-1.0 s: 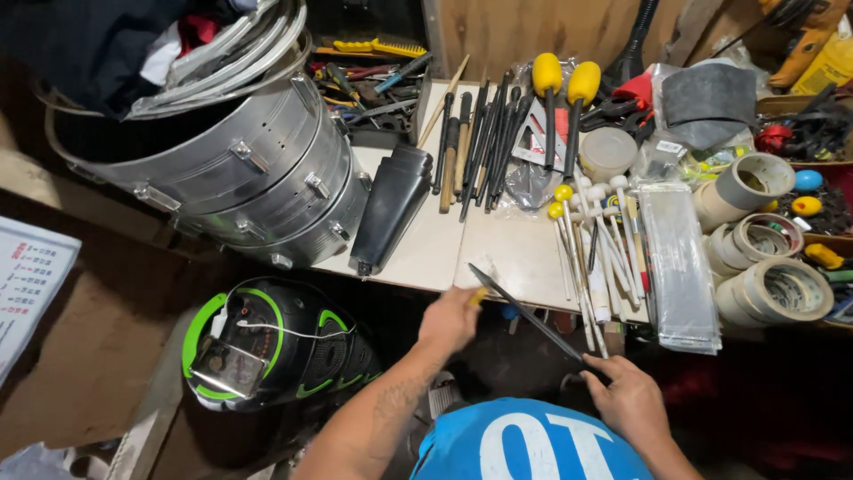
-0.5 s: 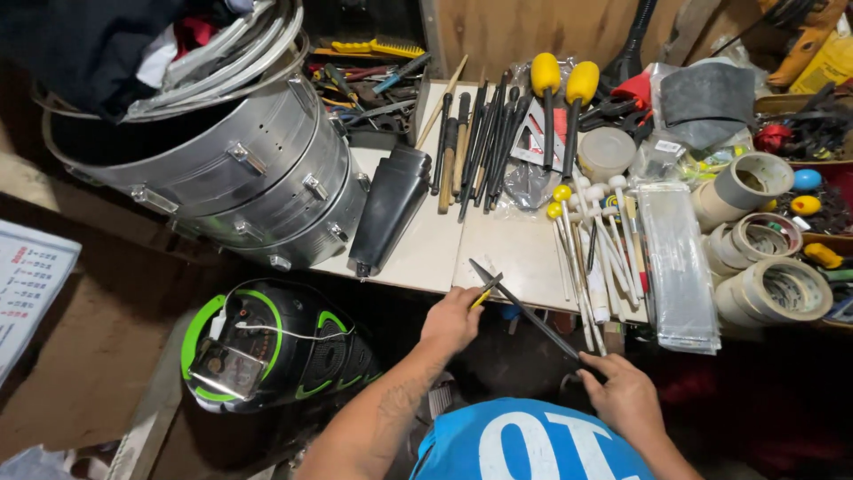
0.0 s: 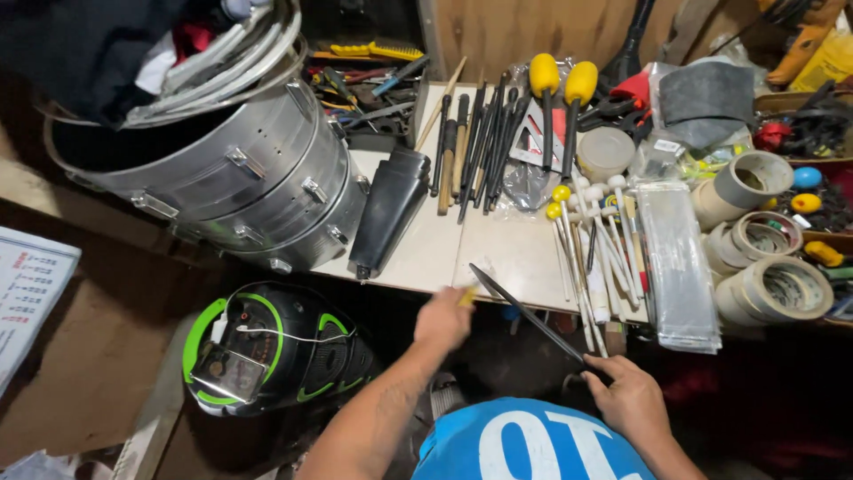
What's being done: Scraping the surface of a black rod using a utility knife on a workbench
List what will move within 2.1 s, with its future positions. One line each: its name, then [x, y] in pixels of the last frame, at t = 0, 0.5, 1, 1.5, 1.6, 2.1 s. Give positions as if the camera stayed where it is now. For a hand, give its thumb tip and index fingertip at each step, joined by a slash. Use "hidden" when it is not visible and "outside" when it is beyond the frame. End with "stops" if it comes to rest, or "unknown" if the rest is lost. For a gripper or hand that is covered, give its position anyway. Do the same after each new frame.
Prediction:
yellow utility knife: [468, 297] [494, 309] [465, 289] [463, 287] [471, 298] [466, 295]
left hand: [471, 308]/[473, 289] [488, 321]/[491, 304] [461, 296]/[461, 284] [467, 298]/[462, 286] [473, 303]/[469, 291] [475, 305]/[468, 291]

